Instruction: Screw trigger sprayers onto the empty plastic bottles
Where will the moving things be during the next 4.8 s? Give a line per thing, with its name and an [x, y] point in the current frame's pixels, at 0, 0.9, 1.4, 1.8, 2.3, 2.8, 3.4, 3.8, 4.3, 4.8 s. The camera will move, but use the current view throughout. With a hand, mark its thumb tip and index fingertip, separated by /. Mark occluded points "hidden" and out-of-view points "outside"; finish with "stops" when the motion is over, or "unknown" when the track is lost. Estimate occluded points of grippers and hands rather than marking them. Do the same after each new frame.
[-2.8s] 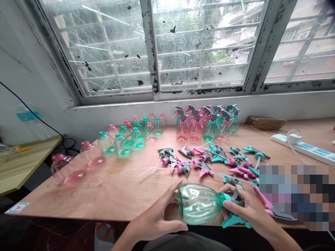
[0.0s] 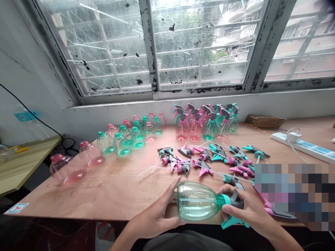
left hand: [185, 226]/[179, 175] [187, 231]/[180, 177] [186, 231]/[181, 178] [185, 225]/[181, 177] [183, 231]/[182, 179] [185, 233]/[181, 180] [183, 238]/[181, 181] [184, 228]/[184, 182] [184, 231]/[182, 180] [186, 228]/[182, 180]

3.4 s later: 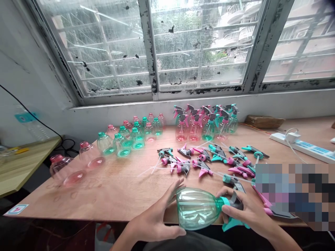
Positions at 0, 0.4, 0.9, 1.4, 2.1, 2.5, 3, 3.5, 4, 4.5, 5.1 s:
left hand: [183, 238]/[181, 181] [184, 228]/[184, 183] [184, 232]/[182, 181] [185, 228]/[182, 180] [185, 225]/[180, 177] [184, 229]/[181, 182] [185, 234]/[180, 179] [182, 228]/[183, 181] [186, 235]/[183, 182] [185, 236]/[181, 182] [184, 230]/[181, 180]

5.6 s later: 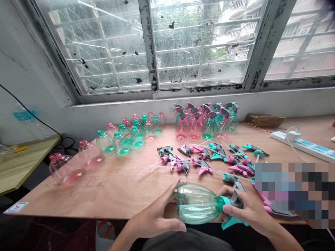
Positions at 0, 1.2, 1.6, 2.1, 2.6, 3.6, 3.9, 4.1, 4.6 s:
left hand: [186, 233]/[180, 179] [183, 226]/[183, 180] [184, 229]/[179, 177] [184, 233]/[179, 178] [184, 231]/[179, 178] [186, 232]/[183, 180] [183, 222]/[182, 178] [185, 228]/[182, 180] [183, 227]/[181, 179]

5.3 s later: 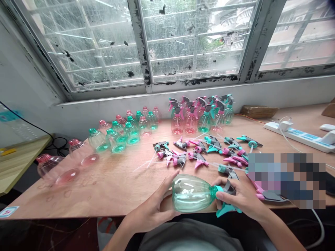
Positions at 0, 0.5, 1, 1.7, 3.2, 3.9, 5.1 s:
left hand: [180, 216]/[178, 172] [180, 216]/[179, 174] [180, 217]/[179, 173] [182, 227]/[177, 174] [177, 212]/[178, 174] [180, 220]/[177, 174] [181, 228]/[177, 174]

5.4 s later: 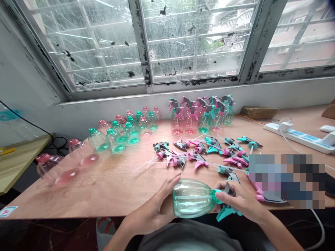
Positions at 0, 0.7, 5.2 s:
green bottle with teal trigger sprayer: [198, 199] [196, 198] [233, 120]
right hand: [212, 193]/[214, 198] [211, 200]/[213, 199] [198, 186]/[193, 177]

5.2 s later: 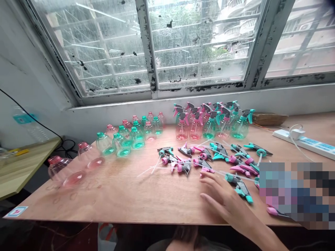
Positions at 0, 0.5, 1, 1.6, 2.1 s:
clear pink plastic bottle: [150, 132] [150, 132] [150, 133] [172, 184] [171, 200]
pink and grey trigger sprayer: [202, 165] [205, 164] [206, 188] [240, 177] [232, 178]
right hand: [204, 193]/[199, 183] [201, 189]/[199, 173] [201, 196]/[197, 178] [229, 176]/[232, 166] [224, 176]/[224, 167]

